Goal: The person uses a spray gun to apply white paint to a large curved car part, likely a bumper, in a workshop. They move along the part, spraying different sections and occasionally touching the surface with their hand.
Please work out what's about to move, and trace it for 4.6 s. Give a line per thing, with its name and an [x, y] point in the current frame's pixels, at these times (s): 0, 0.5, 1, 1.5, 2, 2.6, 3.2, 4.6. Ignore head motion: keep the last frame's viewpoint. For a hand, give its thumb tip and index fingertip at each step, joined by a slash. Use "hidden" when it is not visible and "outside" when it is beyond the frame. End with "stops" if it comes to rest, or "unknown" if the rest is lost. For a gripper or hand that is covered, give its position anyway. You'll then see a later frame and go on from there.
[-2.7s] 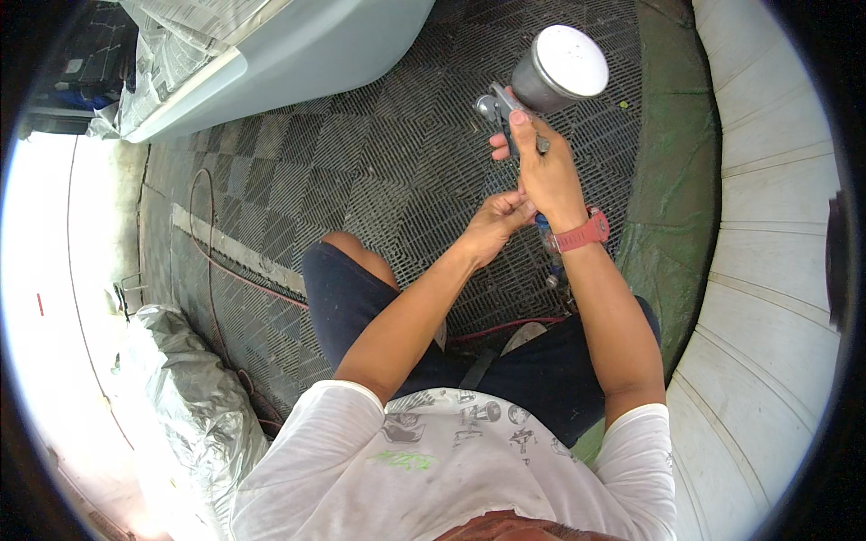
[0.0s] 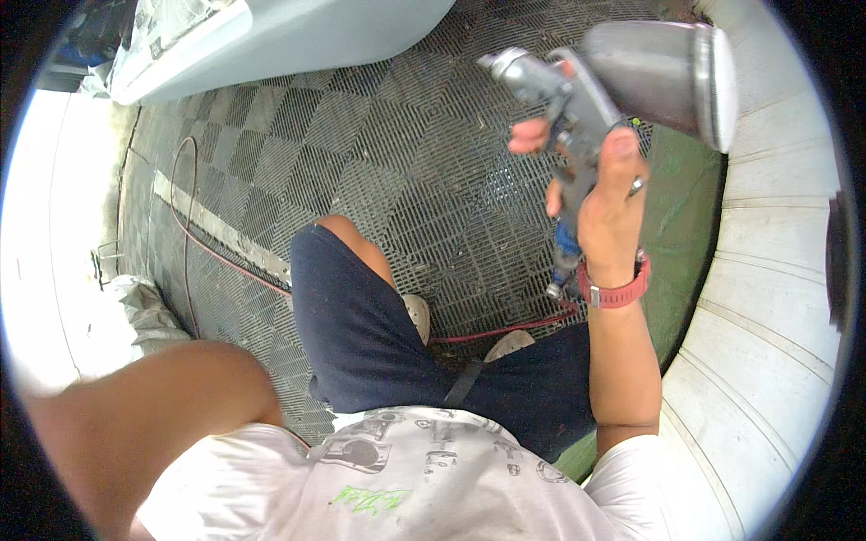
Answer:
silver spray gun with paint cup: [587, 111] [622, 77] [538, 114] [583, 68] [591, 69] [626, 68] [403, 73] [622, 103]
right hand: [635, 121]/[566, 86] [643, 79]/[589, 67] [559, 109]/[509, 110] [594, 69]/[556, 78] [605, 71]/[565, 67] [651, 80]/[582, 69] [414, 68]/[392, 85] [650, 101]/[603, 69]

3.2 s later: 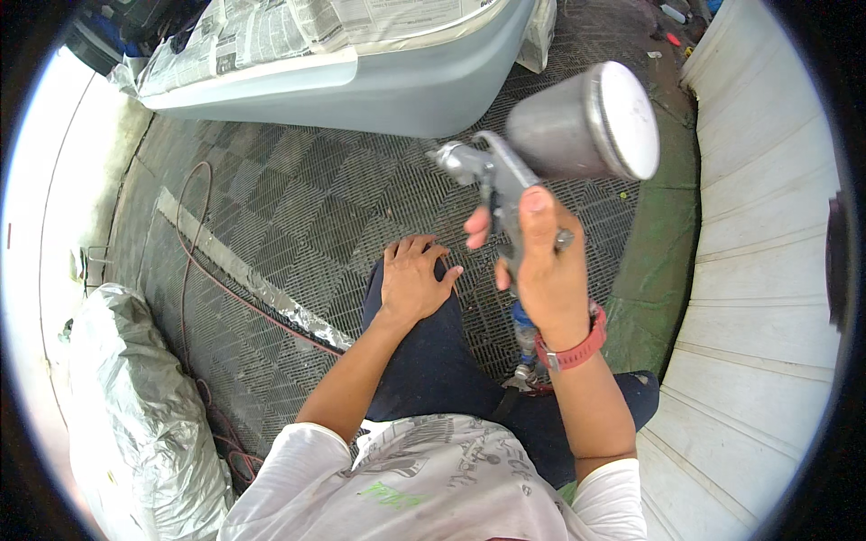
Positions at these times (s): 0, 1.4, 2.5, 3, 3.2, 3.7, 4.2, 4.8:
silver spray gun with paint cup: [511, 176] [623, 199] [568, 182] [586, 145] [566, 162] [452, 222] [307, 188] [382, 238]
left hand: [458, 270]/[443, 252] [457, 273]/[441, 254] [444, 313]/[429, 288] [297, 394]/[281, 372] [352, 348]/[337, 320] [339, 319]/[325, 291] [303, 283]/[302, 269] [319, 286]/[331, 264]
right hand: [537, 183]/[488, 176] [641, 202]/[611, 173] [578, 189]/[548, 191] [602, 144]/[568, 147] [583, 156]/[549, 162] [453, 228]/[441, 219] [298, 201]/[311, 192] [373, 248]/[388, 233]

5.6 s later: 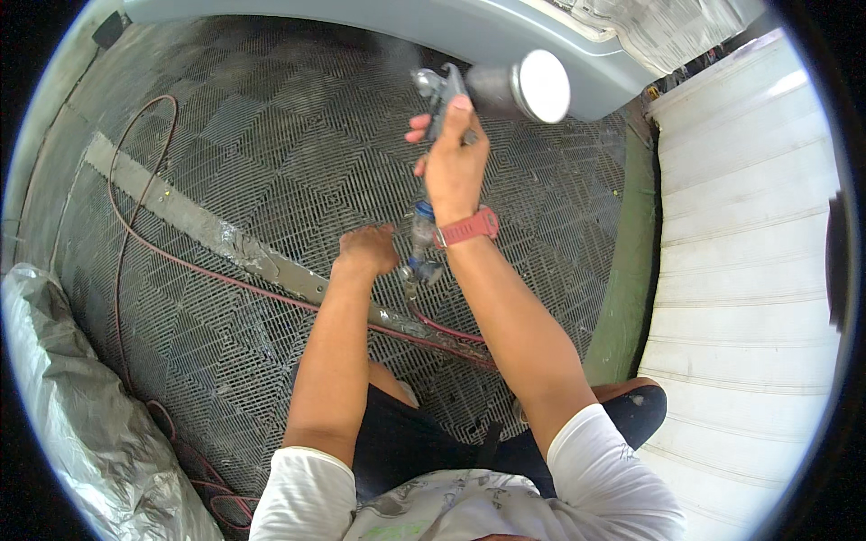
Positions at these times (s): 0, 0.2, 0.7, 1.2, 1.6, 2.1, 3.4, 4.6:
silver spray gun with paint cup: [453, 91] [456, 74] [657, 228] [559, 123] [515, 69] [676, 210] [750, 136] [385, 23]
red air hose: [216, 277] [216, 277] [216, 277] [216, 277] [216, 277] [216, 277] [311, 430] [121, 348]
left hand: [385, 249]/[387, 227] [384, 249]/[384, 227] [398, 250]/[407, 223] [392, 249]/[394, 223] [393, 246]/[396, 223] [392, 250]/[398, 225] [397, 534]/[371, 519] [73, 438]/[69, 453]
right hand: [467, 95]/[431, 107] [477, 78]/[435, 95] [673, 233]/[641, 219] [580, 130]/[533, 131] [548, 71]/[489, 82] [694, 217]/[657, 204] [772, 109]/[729, 116] outside/[372, 44]

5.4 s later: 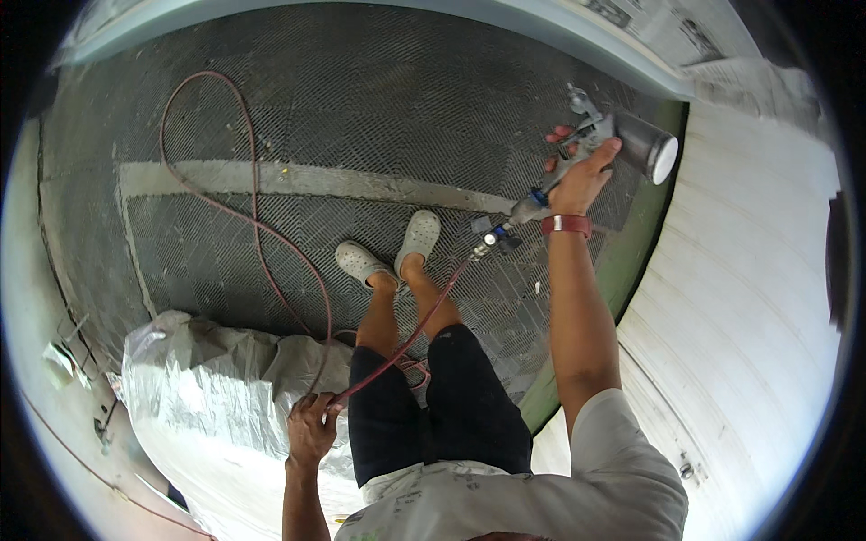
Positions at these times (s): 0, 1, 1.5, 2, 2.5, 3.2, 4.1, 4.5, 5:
silver spray gun with paint cup: [595, 133] [252, 73] [122, 98] [377, 94] [611, 163] [304, 97] [296, 79] [510, 117] [591, 141]
red air hose: [329, 325] [278, 358] [240, 354] [292, 338] [367, 331] [297, 336] [293, 321] [368, 305] [358, 294]
left hand: [342, 403]/[332, 402] [210, 390]/[214, 388] [185, 384]/[192, 385] [235, 365]/[235, 347] [307, 357]/[307, 343] [242, 371]/[254, 370] [244, 351]/[245, 342] [325, 332]/[318, 306] [314, 321]/[306, 298]
right hand: [622, 139]/[585, 125] [244, 76]/[252, 89] [116, 108]/[131, 114] [380, 94]/[371, 97] [629, 164]/[604, 160] [298, 104]/[302, 101] [286, 87]/[293, 87] [511, 119]/[498, 117] [607, 142]/[582, 135]

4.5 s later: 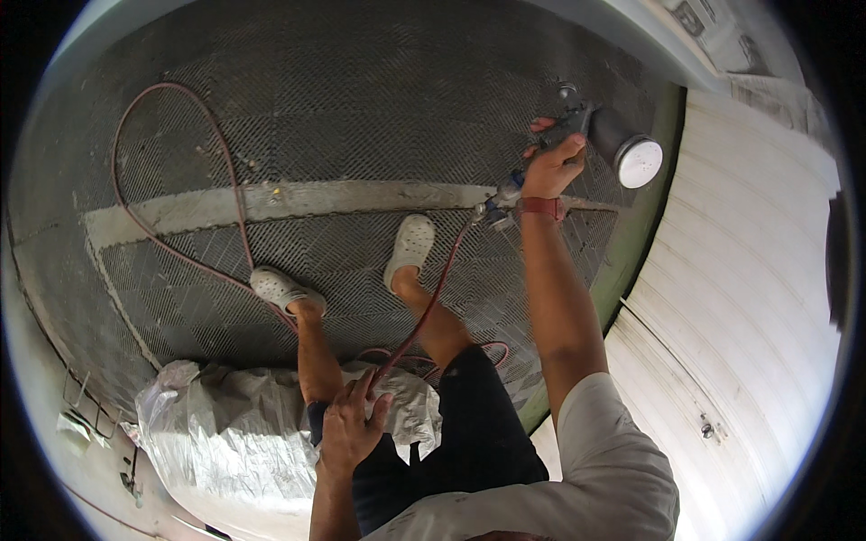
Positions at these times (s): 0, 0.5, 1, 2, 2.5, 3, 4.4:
silver spray gun with paint cup: [574, 124] [648, 148] [220, 99] [66, 184] hidden [31, 208] [30, 212]
red air hose: [410, 339] [412, 342] [211, 373] [126, 384] [110, 378] [70, 389] [93, 413]
left hand: [388, 399]/[371, 371] [388, 407]/[369, 382] [175, 417]/[180, 407] [102, 418]/[117, 410] [81, 418]/[96, 411] [47, 383]/[62, 381] [72, 397]/[73, 391]
right hand: [582, 131]/[555, 121] [667, 153]/[635, 138] [209, 114]/[221, 116] [52, 190]/[80, 169] unknown

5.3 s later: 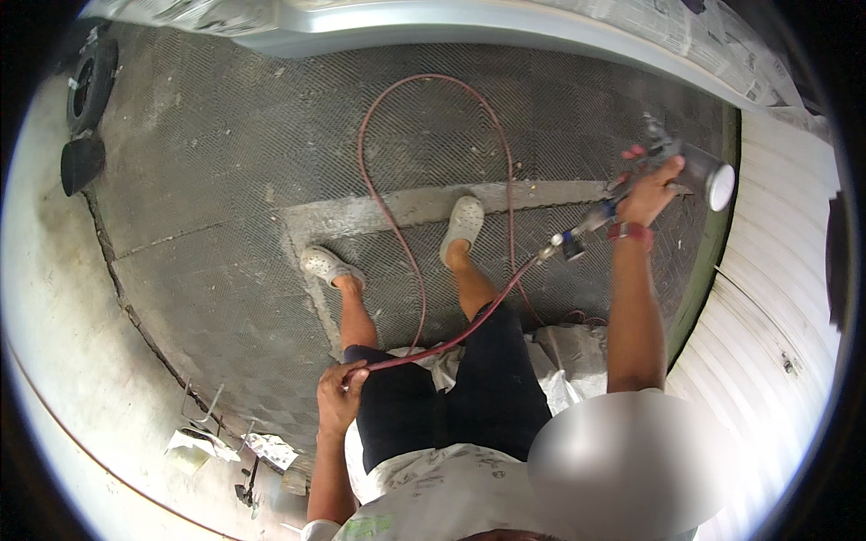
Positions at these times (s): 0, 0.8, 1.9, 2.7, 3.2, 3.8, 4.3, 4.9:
silver spray gun with paint cup: [660, 158] [252, 137] [263, 180] [330, 190] [576, 168] [559, 170] [658, 156] [658, 161]
red air hose: [444, 348] [301, 353] [276, 339] [304, 353] [369, 357] [477, 377] [554, 339] [587, 285]
left hand: [366, 371]/[361, 365] [265, 401]/[271, 399] [259, 389]/[267, 392] [264, 395]/[266, 394] [303, 382]/[296, 374] [424, 406]/[414, 386] [521, 362]/[516, 338] [573, 265]/[556, 254]
right hand: [681, 157]/[655, 144] [245, 145]/[258, 135] [246, 190]/[272, 166] [322, 207]/[337, 169] [598, 176]/[558, 162] [559, 186]/[537, 173] [659, 164]/[645, 151] [660, 170]/[649, 161]

